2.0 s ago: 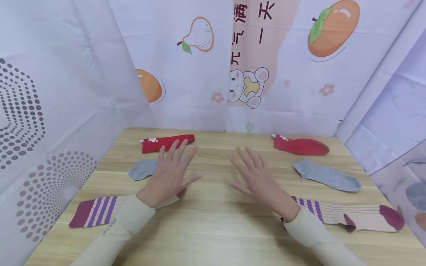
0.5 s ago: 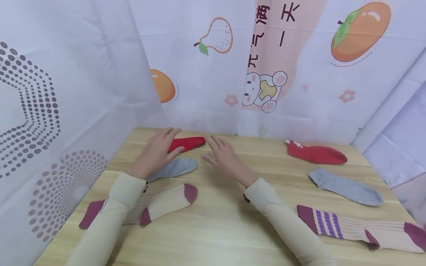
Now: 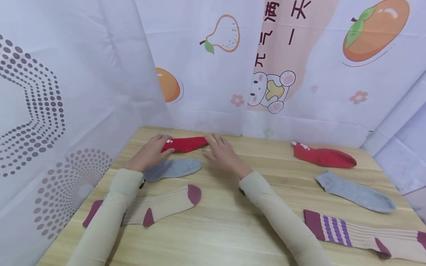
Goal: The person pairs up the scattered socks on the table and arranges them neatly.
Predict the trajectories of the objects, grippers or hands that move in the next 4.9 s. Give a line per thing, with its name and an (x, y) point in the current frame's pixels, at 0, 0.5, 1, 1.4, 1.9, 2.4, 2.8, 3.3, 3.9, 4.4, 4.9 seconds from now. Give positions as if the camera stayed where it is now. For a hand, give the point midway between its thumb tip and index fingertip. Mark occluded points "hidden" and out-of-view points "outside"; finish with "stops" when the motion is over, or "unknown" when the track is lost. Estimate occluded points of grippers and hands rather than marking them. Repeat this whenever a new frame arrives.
red sock with white bunny: (184, 145) (184, 145) (186, 152) (187, 155) (188, 157) (188, 154) (199, 150) (207, 151) (222, 165) (234, 178) (245, 197)
left hand: (169, 146) (169, 152) (164, 157) (163, 153) (166, 156) (166, 148) (172, 144) (179, 145) (191, 162) (202, 177) (210, 194)
right hand: (202, 145) (198, 147) (202, 154) (208, 152) (211, 154) (209, 148) (223, 145) (233, 147) (250, 161) (264, 175) (276, 195)

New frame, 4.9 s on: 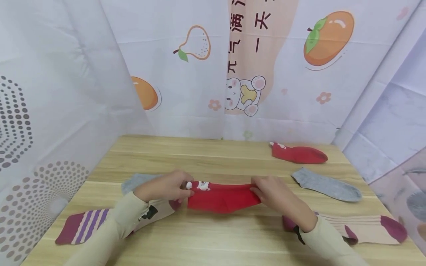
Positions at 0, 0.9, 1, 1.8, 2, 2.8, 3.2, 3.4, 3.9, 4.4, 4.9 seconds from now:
red sock with white bunny: (222, 198) (233, 217) (233, 218) (234, 221) stops
left hand: (189, 197) (202, 214) (201, 216) (203, 220) (202, 220) (228, 191) (252, 168) (261, 161) (277, 147) (278, 147) (272, 150)
right hand: (252, 193) (263, 213) (263, 214) (264, 217) (265, 217) (291, 184) (307, 169) (314, 162) (323, 150) (321, 153) (322, 163)

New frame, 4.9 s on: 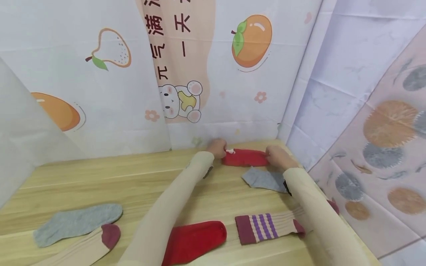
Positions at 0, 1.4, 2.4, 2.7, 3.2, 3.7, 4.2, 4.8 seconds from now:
red sock with white bunny: (246, 157) (236, 157) (217, 167) (207, 173) (195, 182) (184, 197) (176, 211) (173, 237)
left hand: (221, 153) (209, 154) (187, 167) (176, 173) (162, 185) (149, 200) (141, 217) (136, 236)
right hand: (268, 159) (264, 158) (245, 165) (238, 169) (228, 176) (221, 188) (216, 201) (215, 221)

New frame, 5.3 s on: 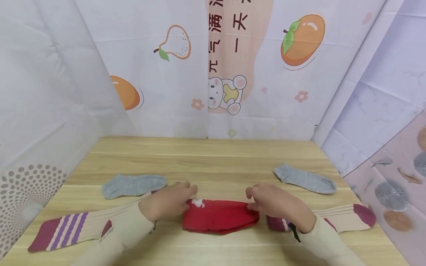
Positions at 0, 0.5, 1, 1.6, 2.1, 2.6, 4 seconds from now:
red sock with white bunny: (220, 215) (219, 216) (220, 213) (220, 200) (220, 187) (221, 167) (220, 145)
left hand: (190, 206) (209, 236) (212, 237) (210, 220) (211, 203) (213, 181) (218, 156)
right hand: (248, 206) (227, 228) (227, 230) (226, 211) (227, 197) (226, 176) (223, 155)

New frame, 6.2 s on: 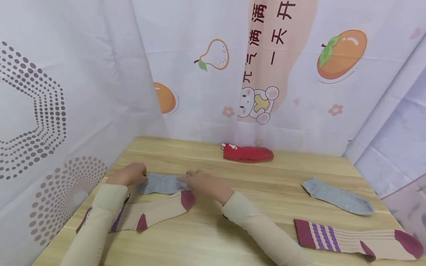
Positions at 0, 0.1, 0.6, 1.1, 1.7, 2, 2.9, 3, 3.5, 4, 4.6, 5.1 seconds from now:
gray ankle sock: (160, 184) (161, 184) (166, 184) (171, 182) (183, 174) (187, 175) (220, 187) (224, 188) (236, 198) (242, 214) (241, 221) (248, 224)
left hand: (141, 180) (140, 180) (142, 180) (151, 177) (158, 172) (162, 174) (193, 186) (196, 187) (210, 194) (220, 210) (221, 213) (233, 207)
right hand: (182, 186) (184, 191) (187, 189) (190, 188) (205, 176) (213, 178) (256, 191) (260, 192) (274, 200) (281, 214) (278, 222) (278, 211)

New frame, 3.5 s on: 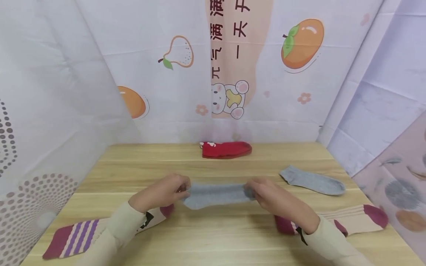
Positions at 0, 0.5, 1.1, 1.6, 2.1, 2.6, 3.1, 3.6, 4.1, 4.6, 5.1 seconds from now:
gray ankle sock: (217, 195) (224, 211) (224, 217) (232, 219) stops
left hand: (186, 196) (197, 210) (199, 213) (210, 206) (238, 193) (273, 180) (287, 180) (299, 175) (297, 170) (290, 170) (286, 171)
right hand: (249, 193) (257, 206) (255, 214) (255, 204) (272, 183) (299, 169) (315, 167) (325, 168) (337, 176) (343, 183) (334, 180)

